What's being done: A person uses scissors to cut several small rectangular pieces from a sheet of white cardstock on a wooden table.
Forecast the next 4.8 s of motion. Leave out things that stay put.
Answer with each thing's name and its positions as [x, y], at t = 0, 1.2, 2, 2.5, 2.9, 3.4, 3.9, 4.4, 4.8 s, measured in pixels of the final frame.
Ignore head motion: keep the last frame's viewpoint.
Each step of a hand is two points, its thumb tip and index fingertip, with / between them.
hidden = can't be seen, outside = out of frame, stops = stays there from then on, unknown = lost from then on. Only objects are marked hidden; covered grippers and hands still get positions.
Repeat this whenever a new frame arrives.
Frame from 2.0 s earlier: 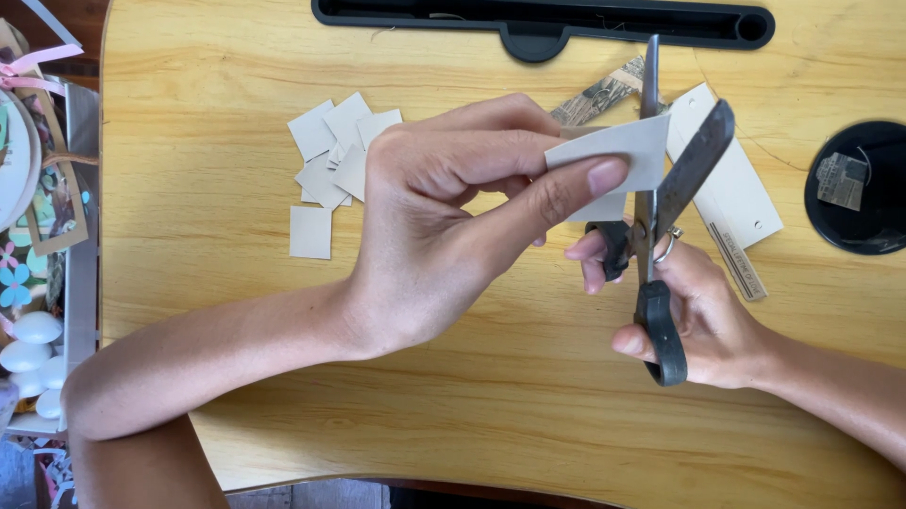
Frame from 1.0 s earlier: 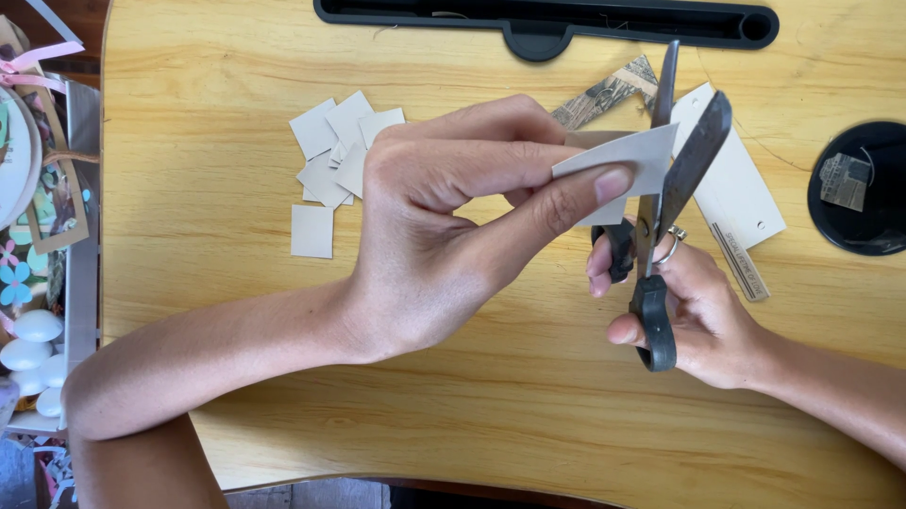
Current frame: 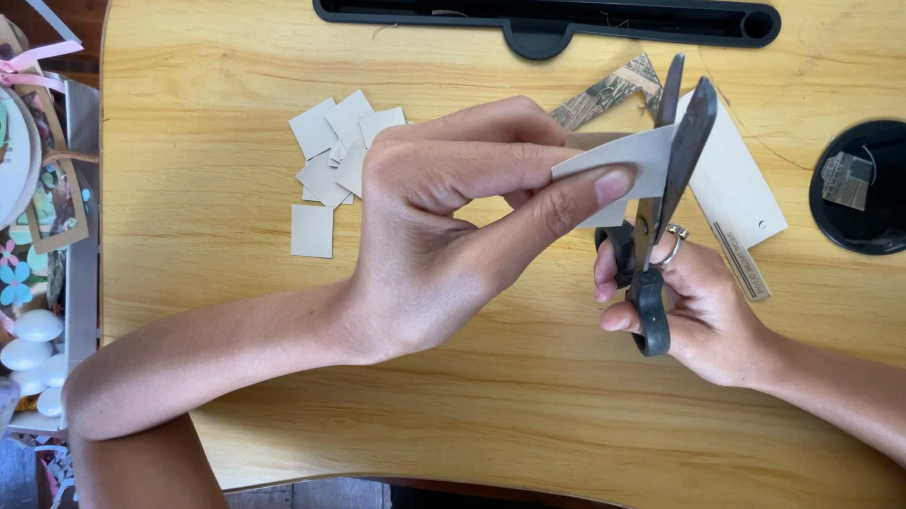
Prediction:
black-handled scissors: [647, 228] [879, 164] [840, 177] [865, 152] [863, 132] [794, 130] [825, 160] [859, 123] [702, 131]
small white cardstock rectangle: [630, 161] [605, 137] [603, 159] [592, 316] [592, 316] [592, 316] [592, 316] [588, 324] [601, 254]
small white cardstock rectangle: [604, 215] [634, 219] [647, 137] [650, 205] [635, 146] [652, 140] [626, 246] [680, 177] [628, 211]
left hand: [614, 181]/[611, 198] [596, 138]/[571, 183] [607, 186]/[621, 202] [621, 242]/[585, 281] [603, 167]/[610, 177] [610, 170]/[617, 172] [612, 251]/[603, 259] [559, 327]/[573, 302] [612, 222]/[629, 179]
right hand: [604, 318]/[621, 289] [667, 215]/[691, 210] [698, 199]/[707, 185] [687, 193]/[706, 186] [731, 194]/[709, 154] [670, 240]/[689, 252] [642, 231]/[677, 232] [720, 155]/[747, 149] [635, 239]/[635, 208]

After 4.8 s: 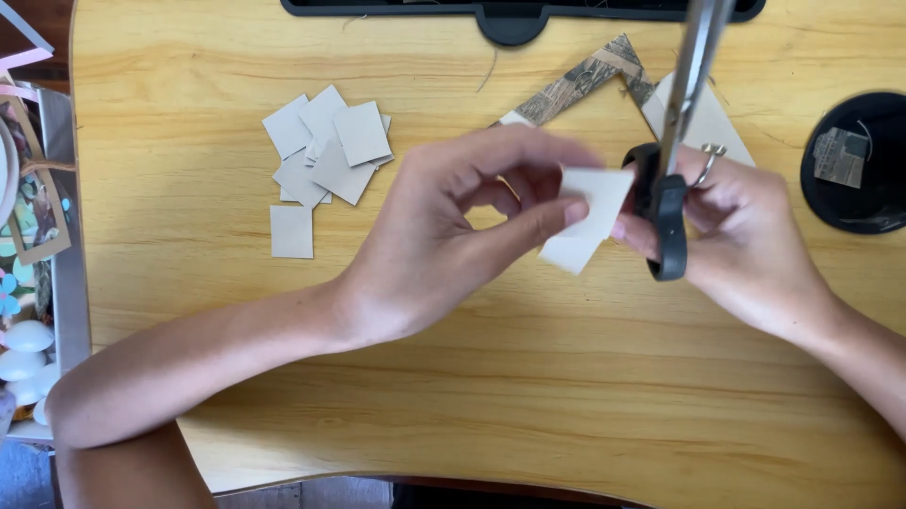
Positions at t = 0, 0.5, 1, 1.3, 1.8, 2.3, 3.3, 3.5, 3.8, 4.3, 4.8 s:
black-handled scissors: [681, 113] [654, 208] [638, 245] [633, 249] [631, 255] [631, 254] [634, 253] [633, 251] [633, 246] [635, 241] [636, 239]
small white cardstock rectangle: [568, 249] [543, 274] stops
small white cardstock rectangle: [597, 202] [598, 151] [616, 168] [614, 175] [611, 166] stops
left hand: [582, 214]/[597, 168] [568, 183]/[554, 112] [582, 207]/[561, 148] [579, 213]/[559, 158] [578, 199]/[543, 145] [577, 201]/[547, 148] [574, 202]/[544, 156] stops
right hand: [617, 229]/[616, 196] [615, 330]/[573, 231] [599, 352]/[580, 271] [595, 353]/[575, 280] [591, 355]/[572, 288] [585, 344]/[577, 285] [594, 347]/[581, 284] [592, 344]/[581, 282] [587, 338]/[583, 281] [582, 327]/[588, 282] [581, 322]/[589, 282]

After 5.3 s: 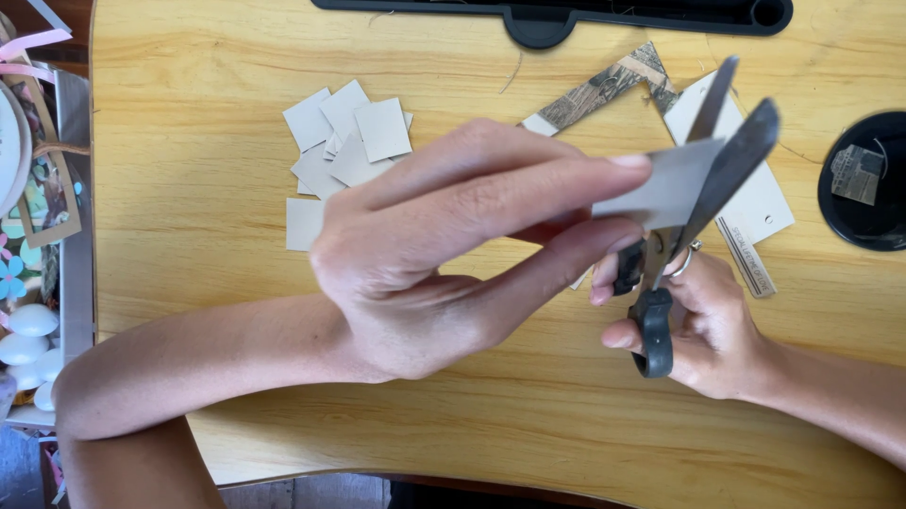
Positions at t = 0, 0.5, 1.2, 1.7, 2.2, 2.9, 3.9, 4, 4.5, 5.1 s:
black-handled scissors: [660, 246] [815, 132] [886, 110] [885, 105] [859, 113] [867, 124] [731, 154] [724, 156] outside outside
L-shaped cardstock sheet with printed back: [750, 198] [750, 198] [750, 198] [750, 198] [750, 198] [750, 198] [750, 198] [750, 198] [852, 202] [814, 240]
small white cardstock rectangle: [579, 279] [579, 279] [579, 279] [594, 285] [447, 283] [398, 224] stops
small white cardstock rectangle: [662, 185] [652, 172] [579, 234] [575, 223] [422, 220] [376, 199] [387, 208] [393, 206] [396, 203] [711, 219]
left hand: [626, 218]/[618, 169] [616, 195]/[642, 142] [556, 260]/[616, 199] [596, 304]/[608, 229] [440, 309]/[461, 255] [359, 220]/[345, 180] [375, 223]/[344, 222] [379, 222]/[350, 227] [373, 228]/[383, 189] [678, 234]/[678, 217]
right hand: [609, 337]/[612, 292] [707, 253]/[683, 254] [789, 166]/[751, 116] [776, 162]/[749, 124] [764, 169]/[737, 137] [779, 165]/[759, 126] [700, 223]/[777, 173] [705, 219]/[778, 175] [775, 171]/[809, 140] [703, 239]/[737, 208]

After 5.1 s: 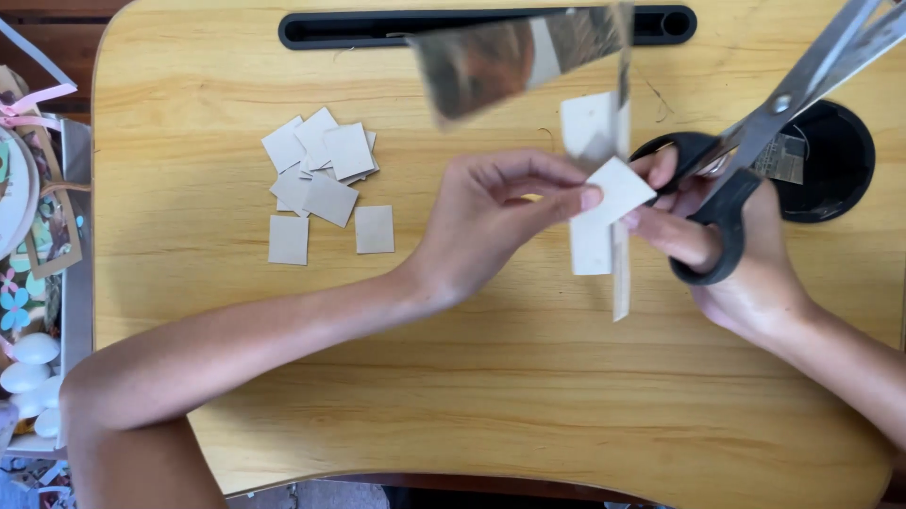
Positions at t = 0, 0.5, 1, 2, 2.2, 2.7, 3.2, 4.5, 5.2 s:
black-handled scissors: [780, 105] [790, 103] [811, 141] [780, 212] [778, 210] [776, 208] [772, 202] [790, 174] [796, 87]
L-shaped cardstock sheet with printed back: [602, 163] [637, 153] [646, 164] [612, 200] [605, 202] [617, 210] [613, 210] [616, 213] [673, 127]
small white cardstock rectangle: [617, 191] [628, 211] [648, 180] [617, 203] [614, 199] [626, 217] [621, 215] [623, 219] [631, 153]
left hand: [591, 206]/[592, 193] [621, 203]/[613, 222] [628, 187]/[611, 198] [618, 213]/[610, 233] [612, 211]/[600, 241] [615, 218]/[614, 216] [608, 213]/[618, 205] [610, 216]/[618, 221] [589, 159]/[589, 173]
right hand: [627, 215]/[655, 186] [646, 184]/[681, 176] [696, 160]/[735, 148] [674, 214]/[717, 199] [673, 213]/[714, 195] [666, 211]/[712, 196] [661, 212]/[709, 191] [652, 211]/[696, 195] [807, 138]/[749, 104]

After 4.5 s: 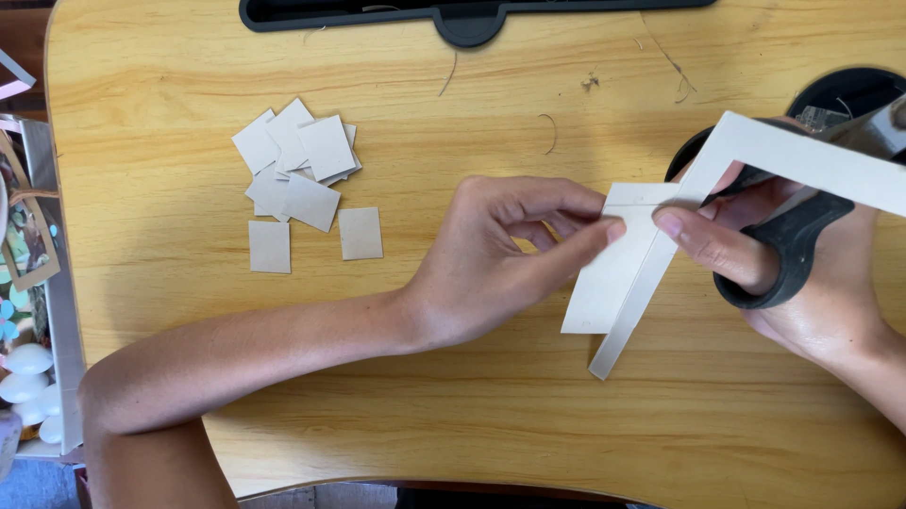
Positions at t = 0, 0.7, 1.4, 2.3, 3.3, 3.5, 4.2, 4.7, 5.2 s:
black-handled scissors: [835, 177] [852, 74] [629, 240] [648, 214] [657, 208] [656, 210] [655, 201] [657, 191] [835, 176]
L-shaped cardstock sheet with printed back: [623, 260] [708, 187] outside [672, 114] [677, 109] [681, 113] [677, 112] [663, 94] [564, 124]
small white cardstock rectangle: [633, 229] [643, 169] [514, 18] [600, 142] [606, 141] [610, 146] [606, 137] [605, 127] [538, 129]
left hand: [617, 233]/[627, 236] [592, 179]/[592, 190] [472, 49]/[479, 61] [560, 159]/[580, 153] [569, 171]/[569, 223] [574, 176]/[568, 230] [568, 169]/[551, 203] [564, 162]/[564, 137] [516, 125]/[481, 139]
right hand: [667, 216]/[719, 197] [863, 142]/[789, 91] [595, 349]/[558, 237] [602, 332]/[561, 224] [607, 330]/[570, 228] [609, 332]/[581, 248] [602, 312]/[597, 264] [602, 300]/[603, 260] [666, 215]/[686, 201]

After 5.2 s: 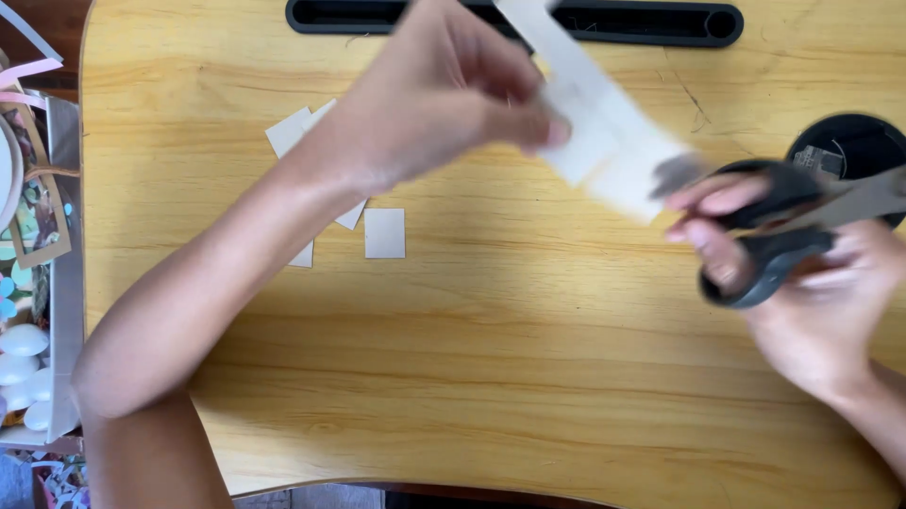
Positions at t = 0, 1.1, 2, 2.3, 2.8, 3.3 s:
black-handled scissors: [847, 206] [866, 204] [855, 195] [800, 212] [790, 244] [667, 239]
L-shaped cardstock sheet with printed back: [609, 141] [667, 260] [651, 259] [639, 239] hidden hidden
small white cardstock rectangle: [583, 144] [678, 216] [670, 216] [650, 211] hidden hidden
left hand: [562, 139]/[530, 149] [660, 217]/[660, 218] [653, 220]/[645, 229] [644, 212]/[632, 226] unknown
right hand: [688, 234]/[707, 222] [681, 231]/[695, 218] [663, 228]/[690, 261] [635, 258]/[675, 265] [682, 349]/[690, 258] [692, 349]/[589, 280]

